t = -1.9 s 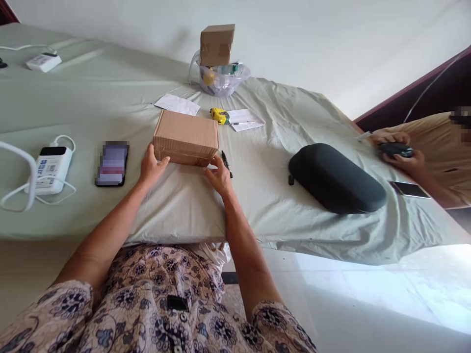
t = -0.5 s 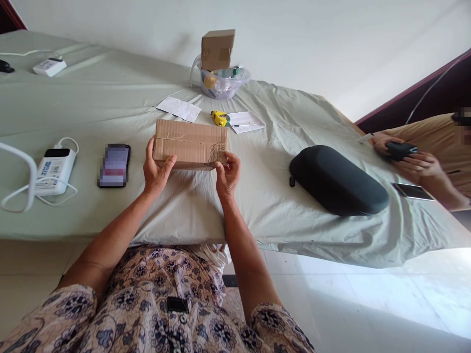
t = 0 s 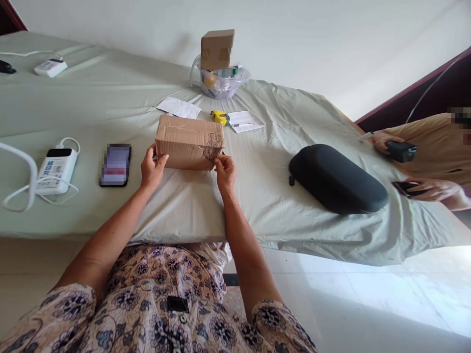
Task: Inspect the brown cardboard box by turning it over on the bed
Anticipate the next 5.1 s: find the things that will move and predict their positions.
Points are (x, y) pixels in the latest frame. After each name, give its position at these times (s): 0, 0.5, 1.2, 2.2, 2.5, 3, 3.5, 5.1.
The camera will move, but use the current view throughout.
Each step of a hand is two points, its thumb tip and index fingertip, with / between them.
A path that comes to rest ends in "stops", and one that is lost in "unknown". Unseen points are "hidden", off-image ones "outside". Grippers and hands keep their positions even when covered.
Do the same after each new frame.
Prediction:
brown cardboard box: (189, 142) (188, 141) (180, 138) (183, 142) (184, 138) (185, 138) (185, 140) (179, 135)
left hand: (168, 153)/(160, 146) (169, 166)/(160, 160) (176, 163)/(147, 144) (179, 158)/(160, 134) (189, 172)/(182, 144) (185, 163)/(183, 147) (183, 162)/(178, 145) (155, 149)/(164, 155)
right hand: (216, 159)/(216, 160) (208, 169)/(211, 169) (202, 165)/(208, 167) (207, 164)/(211, 148) (190, 173)/(184, 159) (203, 163)/(198, 154) (208, 160)/(206, 156) (203, 164)/(204, 166)

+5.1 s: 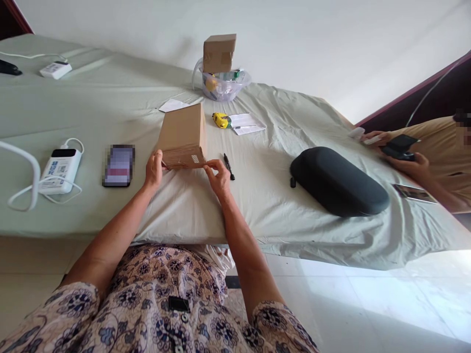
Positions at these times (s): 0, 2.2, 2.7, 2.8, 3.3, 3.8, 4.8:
brown cardboard box: (182, 136) (187, 138) (185, 139) (187, 142) (187, 143) (187, 153) (186, 149)
left hand: (158, 150)/(166, 156) (188, 165)/(157, 142) (184, 163)/(152, 142) (181, 162)/(155, 140) (160, 150)/(164, 146) unknown
right hand: (205, 165)/(206, 167) (185, 176)/(188, 172) (180, 178)/(183, 173) (183, 176)/(185, 171) (217, 160)/(219, 156) (218, 161)/(218, 162) (203, 175)/(211, 171)

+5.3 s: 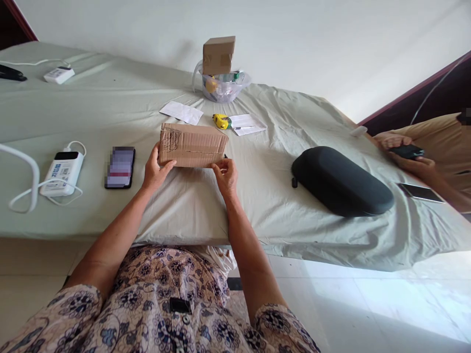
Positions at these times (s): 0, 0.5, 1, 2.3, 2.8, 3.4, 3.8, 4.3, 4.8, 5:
brown cardboard box: (193, 146) (193, 147) (186, 144) (189, 141) (189, 154) (190, 156) (193, 157) (193, 147) stops
left hand: (176, 162)/(161, 142) (188, 169)/(157, 143) (166, 161)/(155, 149) (166, 155)/(155, 149) (161, 152)/(149, 140) (166, 159)/(157, 143) (166, 158)/(157, 149) (184, 164)/(158, 138) (179, 159)/(156, 140) (171, 156)/(154, 141)
right hand: (211, 164)/(218, 165) (196, 165)/(218, 161) (210, 168)/(211, 172) (213, 166)/(219, 154) (218, 165)/(229, 146) (222, 165)/(221, 165) (226, 165)/(224, 166) (206, 167)/(227, 149) (209, 163)/(222, 155) (218, 161)/(220, 163)

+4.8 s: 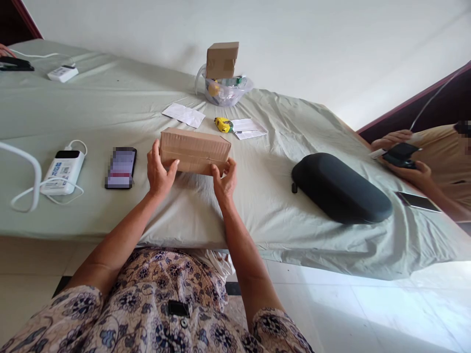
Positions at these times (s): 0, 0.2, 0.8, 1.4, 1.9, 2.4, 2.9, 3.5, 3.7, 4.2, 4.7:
left hand: (181, 161)/(159, 141) (173, 158)/(157, 142) (184, 164)/(169, 153) (168, 162)/(152, 143) (163, 168)/(162, 160) (181, 166)/(176, 142) (188, 167)/(193, 149) (192, 168)/(175, 141) (199, 180)/(191, 151) (193, 170)/(188, 150) (184, 166)/(184, 149)
right hand: (211, 166)/(223, 158) (220, 164)/(222, 167) (213, 166)/(222, 166) (219, 164)/(218, 172) (230, 163)/(218, 171) (207, 166)/(218, 151) (203, 170)/(204, 153) (205, 176)/(205, 160) (194, 186)/(187, 173) (204, 173)/(198, 162) (218, 166)/(213, 168)

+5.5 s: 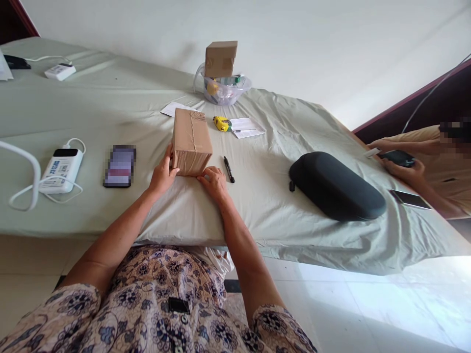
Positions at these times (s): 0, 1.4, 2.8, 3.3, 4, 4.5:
brown cardboard box: (192, 142) (190, 142) (193, 148) (191, 147) (205, 153) (203, 149)
left hand: (178, 168)/(172, 145) (189, 171)/(158, 143) (177, 162)/(172, 146) (168, 163)/(166, 141) (178, 180)/(172, 142) (197, 173)/(168, 142)
right hand: (198, 178)/(200, 177) (185, 177)/(188, 176) (201, 169)/(204, 170) (225, 160)/(225, 164) (238, 161)/(241, 156) (200, 169)/(223, 158)

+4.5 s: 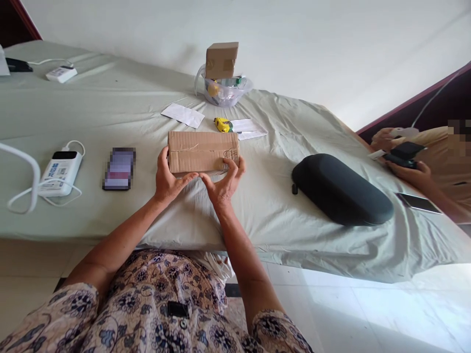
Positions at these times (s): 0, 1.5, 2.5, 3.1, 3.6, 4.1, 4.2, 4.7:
brown cardboard box: (203, 152) (193, 151) (196, 149) (189, 150) (184, 146) (202, 151) (201, 151) (194, 151)
left hand: (196, 176)/(168, 144) (190, 173)/(191, 159) (180, 167)/(175, 160) (175, 161)/(167, 158) (163, 155)/(162, 157) (179, 168)/(181, 159) (178, 168)/(180, 157) (184, 179)/(167, 145)
right hand: (200, 172)/(223, 161) (216, 167)/(213, 162) (211, 169)/(212, 165) (200, 176)/(211, 157) (199, 177)/(206, 158) (214, 172)/(214, 159) (212, 173)/(213, 159) (193, 183)/(190, 165)

